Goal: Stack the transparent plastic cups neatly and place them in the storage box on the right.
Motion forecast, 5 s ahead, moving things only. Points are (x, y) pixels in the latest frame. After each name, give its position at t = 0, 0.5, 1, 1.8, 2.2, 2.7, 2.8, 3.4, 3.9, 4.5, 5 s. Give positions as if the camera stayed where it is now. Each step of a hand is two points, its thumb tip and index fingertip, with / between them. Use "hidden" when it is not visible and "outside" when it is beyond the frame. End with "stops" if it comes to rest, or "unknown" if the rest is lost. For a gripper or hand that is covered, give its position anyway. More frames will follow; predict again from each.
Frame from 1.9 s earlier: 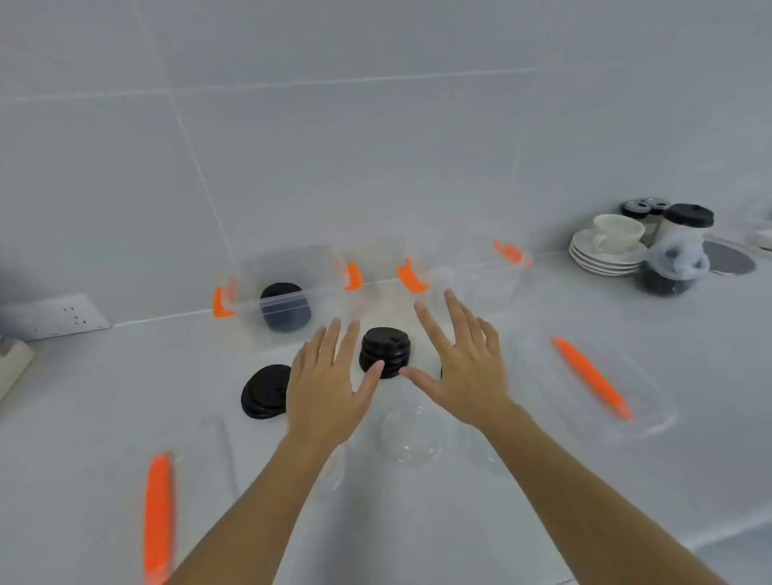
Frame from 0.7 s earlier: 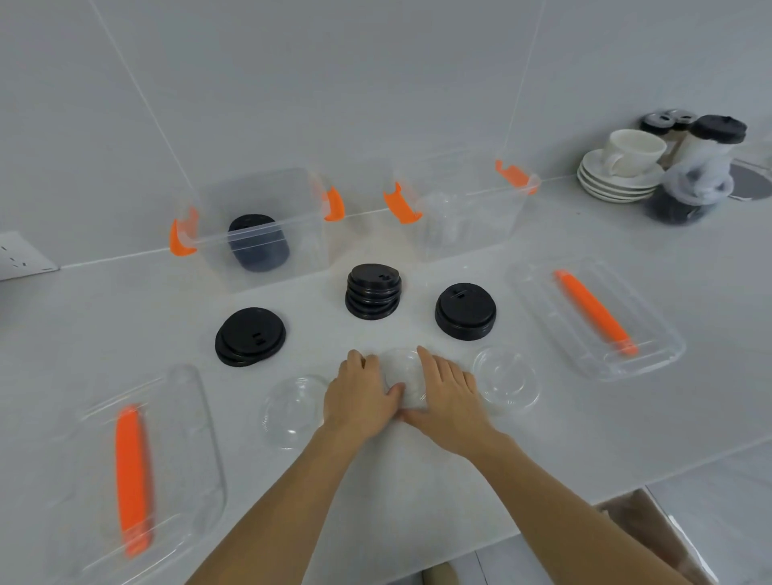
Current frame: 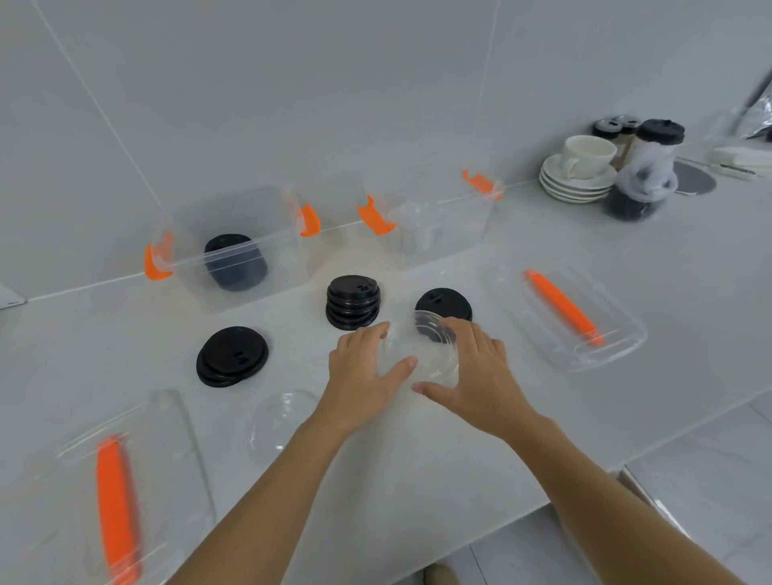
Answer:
clear plastic cup lid: (419, 347) (493, 358) (493, 368) (481, 371) (462, 365) (363, 348) (337, 358) (264, 413) (271, 422) (273, 423) (276, 415)
clear plastic cup lid: hidden hidden hidden (505, 360) (482, 354) hidden hidden hidden hidden hidden hidden
left hand: (412, 353)/(392, 318) (480, 361)/(465, 327) (478, 377)/(467, 344) (468, 392)/(442, 370) (453, 383)/(432, 355) (381, 389)/(340, 328) (356, 399)/(315, 335) (293, 443)/(259, 408) (296, 454)/(254, 407) (266, 422)/(250, 435) (275, 419)/(258, 417)
right hand: (410, 382)/(434, 317) (480, 389)/(507, 335) (481, 399)/(500, 345) (489, 374)/(498, 360) (468, 368)/(480, 343) (375, 349)/(397, 319) (351, 355)/(372, 324) (288, 403)/(302, 378) (287, 413)/(301, 391) (304, 460)/(302, 379) (302, 451)/(298, 378)

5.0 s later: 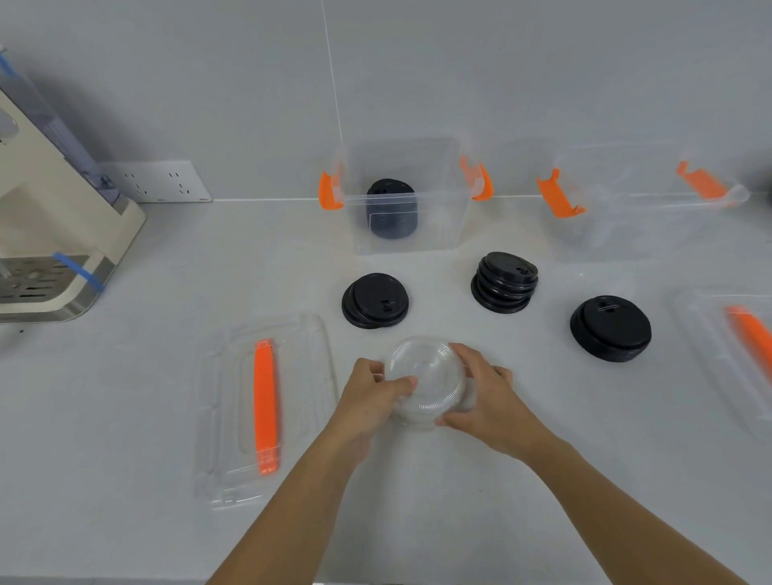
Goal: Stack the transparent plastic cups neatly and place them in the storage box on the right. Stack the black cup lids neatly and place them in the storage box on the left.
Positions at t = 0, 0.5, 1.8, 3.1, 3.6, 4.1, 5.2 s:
clear plastic cup lid: (425, 378) (429, 377) (465, 331) (674, 126) (621, 181) (615, 193) (608, 190)
left hand: (416, 379)/(395, 370) (423, 382)/(405, 371) (461, 339)/(453, 320) (652, 129)/(627, 136) (621, 160)/(581, 177) (619, 163)/(591, 179) (676, 115)/(659, 99)
right hand: (432, 419)/(441, 346) (439, 417)/(447, 342) (487, 341)/(477, 322) (694, 133)/(680, 132) (637, 177)/(630, 186) (626, 174)/(627, 179) (718, 118)/(715, 103)

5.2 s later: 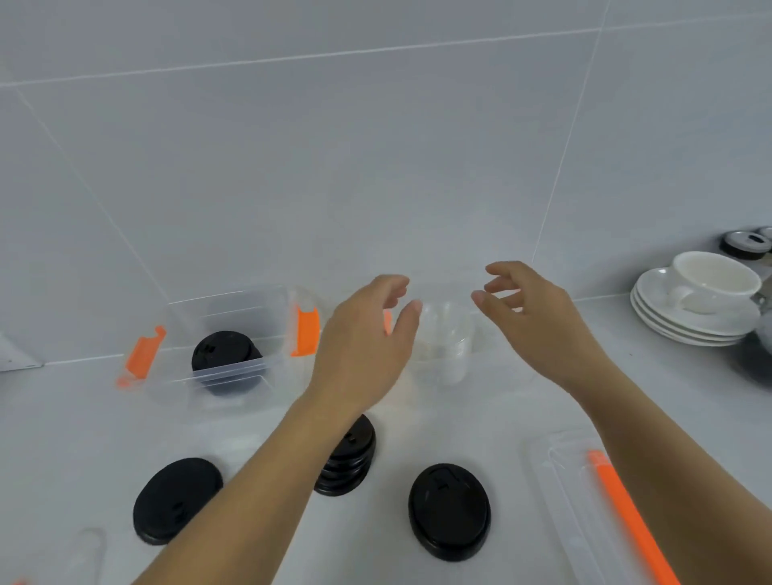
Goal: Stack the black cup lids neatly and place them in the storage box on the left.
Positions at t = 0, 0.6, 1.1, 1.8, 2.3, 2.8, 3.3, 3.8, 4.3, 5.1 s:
stack of black cup lids: (449, 510) (449, 510) (448, 509) (403, 475) (341, 413) (339, 418) (336, 429) (337, 444) (333, 464) (199, 462)
stack of black cup lids: (349, 456) (349, 456) (349, 456) (349, 456) (349, 456) (349, 456) (334, 471) (338, 477) hidden hidden
left hand: (415, 297)/(409, 274) (432, 486)/(411, 423) (440, 510)/(428, 472) (391, 489)/(376, 444) (309, 397)/(311, 384) (320, 411)/(319, 404) (323, 430)/(319, 422) (318, 468)/(328, 449) (320, 468)/(321, 457) (161, 469)/(164, 454)
right hand: (474, 287)/(480, 264) (445, 544)/(468, 433) (446, 560)/(468, 471) (402, 531)/(420, 444) (328, 461)/(348, 392) (332, 454)/(344, 404) (331, 482)/(335, 410) (333, 447)/(337, 423) (330, 464)/(342, 430) (191, 461)/(209, 423)

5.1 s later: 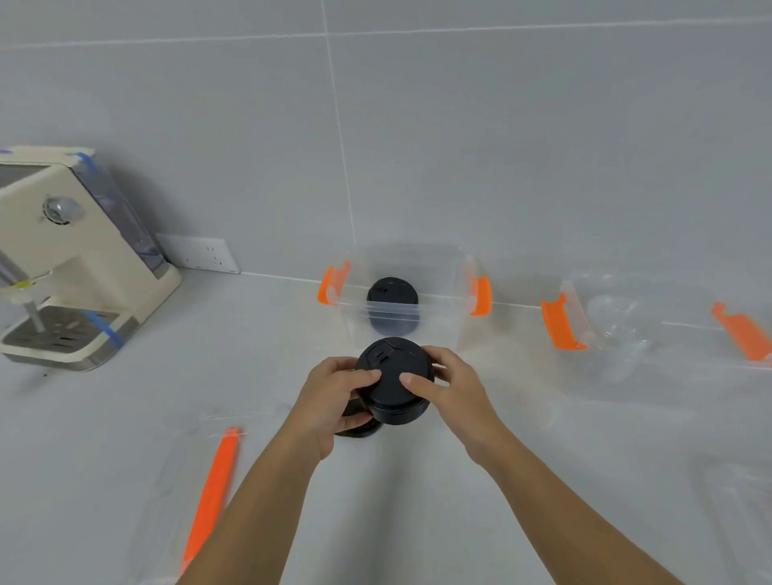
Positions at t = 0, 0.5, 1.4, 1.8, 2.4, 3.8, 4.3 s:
stack of black cup lids: (394, 379) (347, 381) (347, 393) (349, 374) (374, 254) (389, 282) (395, 285)
left hand: (377, 373)/(371, 363) (330, 372)/(326, 365) (344, 378)/(346, 383) (341, 362)/(344, 369) (362, 245)/(367, 254) (383, 259)/(391, 267) (385, 245)/(395, 273)
right hand: (400, 374)/(409, 349) (350, 381)/(360, 364) (339, 384)/(361, 389) (344, 364)/(364, 367) (371, 240)/(390, 246) (397, 253)/(415, 275) (397, 255)/(412, 290)

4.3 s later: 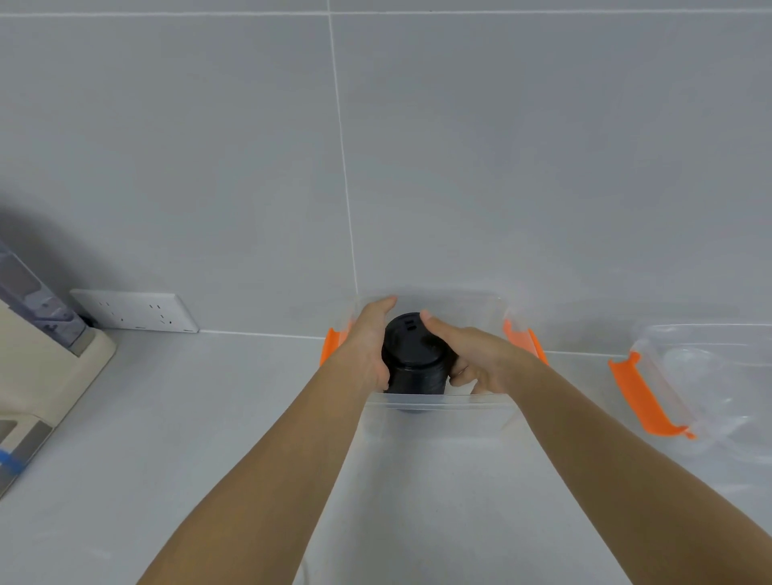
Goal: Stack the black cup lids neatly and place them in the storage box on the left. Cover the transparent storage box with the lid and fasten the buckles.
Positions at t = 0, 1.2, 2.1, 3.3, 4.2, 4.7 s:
left hand: (403, 300)/(418, 335) (387, 306)/(405, 342) (384, 313)/(403, 343) (412, 314)/(423, 340) (468, 195)/(455, 216) outside/(701, 204)
right hand: (420, 313)/(432, 347) (423, 305)/(418, 337) (428, 298)/(415, 338) (423, 309)/(417, 332) (537, 221)/(536, 232) outside

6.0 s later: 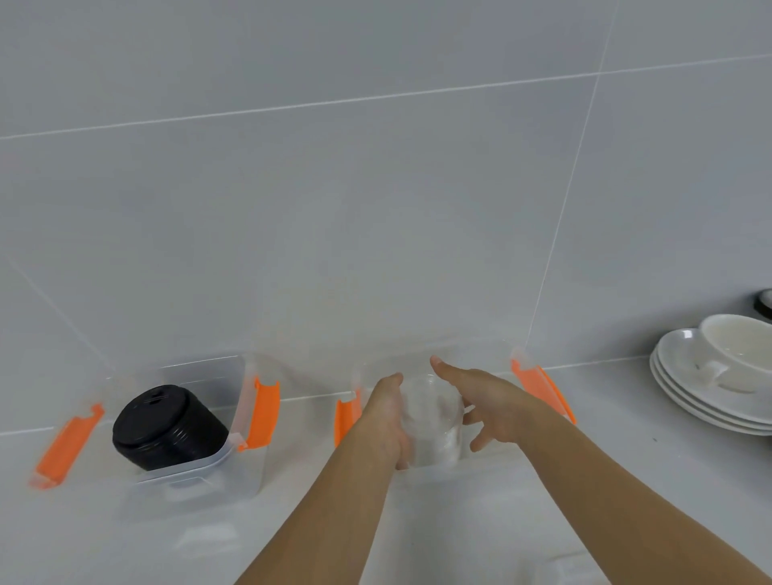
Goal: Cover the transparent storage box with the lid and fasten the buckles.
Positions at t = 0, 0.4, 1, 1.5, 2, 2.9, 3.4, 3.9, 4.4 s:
clear plastic cup lid: (431, 413) (449, 413) (445, 413) (445, 409) (447, 411) (447, 430) stops
clear box lid with orange handle: (569, 572) (569, 572) (569, 572) (569, 572) (569, 572) (569, 572) (569, 572) (569, 572) outside
left hand: (409, 377)/(417, 404) (430, 376)/(441, 406) (426, 406)/(434, 413) (433, 388)/(439, 405) (431, 408)/(437, 409) (451, 338)/(421, 309) (607, 554)/(554, 441) outside/(530, 570) outside
right hand: (430, 358)/(439, 381) (449, 371)/(460, 383) (445, 389)/(449, 404) (452, 395)/(453, 395) (460, 399)/(455, 404) (483, 328)/(515, 290) (659, 519)/(739, 431) outside outside

